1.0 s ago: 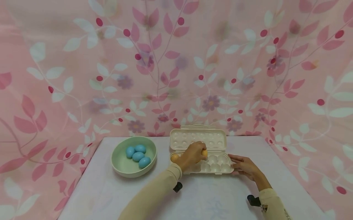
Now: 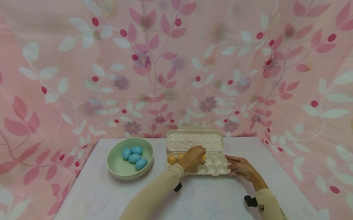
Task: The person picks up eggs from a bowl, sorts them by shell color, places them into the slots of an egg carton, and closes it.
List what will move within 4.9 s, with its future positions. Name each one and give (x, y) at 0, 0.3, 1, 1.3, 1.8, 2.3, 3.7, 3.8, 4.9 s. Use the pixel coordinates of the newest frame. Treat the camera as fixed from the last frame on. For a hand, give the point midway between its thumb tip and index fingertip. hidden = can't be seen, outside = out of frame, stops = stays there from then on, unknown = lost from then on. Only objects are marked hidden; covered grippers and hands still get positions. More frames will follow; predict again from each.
left hand: (203, 161) (202, 162) (199, 161) (199, 156) (182, 145) (159, 147) (141, 154) stops

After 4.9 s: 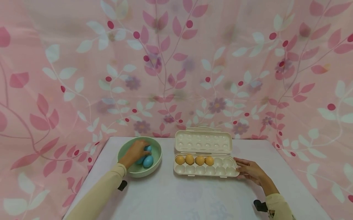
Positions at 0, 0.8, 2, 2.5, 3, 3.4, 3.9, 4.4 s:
blue egg: (148, 149) (155, 145) (173, 149) (177, 154) (180, 160) (180, 163) (180, 166) (180, 167)
left hand: (150, 151) (157, 144) (174, 150) (178, 156) (181, 161) (181, 165) (181, 167) (181, 168)

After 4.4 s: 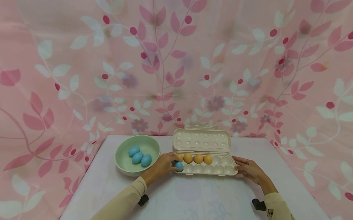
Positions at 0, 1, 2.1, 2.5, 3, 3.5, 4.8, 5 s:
left hand: (179, 167) (170, 163) (154, 155) (152, 156) (150, 160) (147, 160) stops

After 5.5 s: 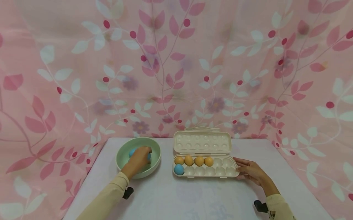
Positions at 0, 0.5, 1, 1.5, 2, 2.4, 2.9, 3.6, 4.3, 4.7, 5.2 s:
blue egg: (148, 156) (154, 151) (157, 151) (161, 149) (170, 150) (173, 150) (174, 149) (175, 150) (182, 156) (188, 161) (190, 167)
left hand: (149, 159) (156, 153) (158, 151) (162, 150) (171, 152) (174, 151) (174, 150) (175, 150) (184, 157) (189, 162) (192, 168)

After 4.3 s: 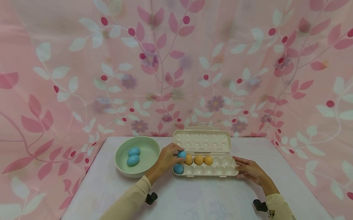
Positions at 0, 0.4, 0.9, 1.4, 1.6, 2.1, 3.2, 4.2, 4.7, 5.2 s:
blue egg: (181, 155) (187, 160) (189, 166) (190, 169) stops
left hand: (183, 156) (188, 162) (192, 168) (190, 171) (190, 170) (189, 167) (170, 158) (144, 151) (137, 151) (134, 154)

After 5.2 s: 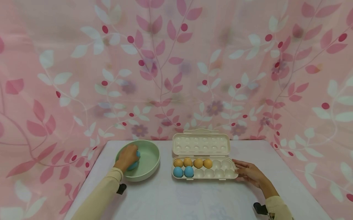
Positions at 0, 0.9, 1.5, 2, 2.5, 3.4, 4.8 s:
blue egg: (137, 154) (139, 154) (142, 150) (145, 146) (150, 144) (164, 147) (190, 157)
left hand: (134, 158) (138, 159) (143, 152) (147, 147) (151, 146) (165, 147) (191, 157)

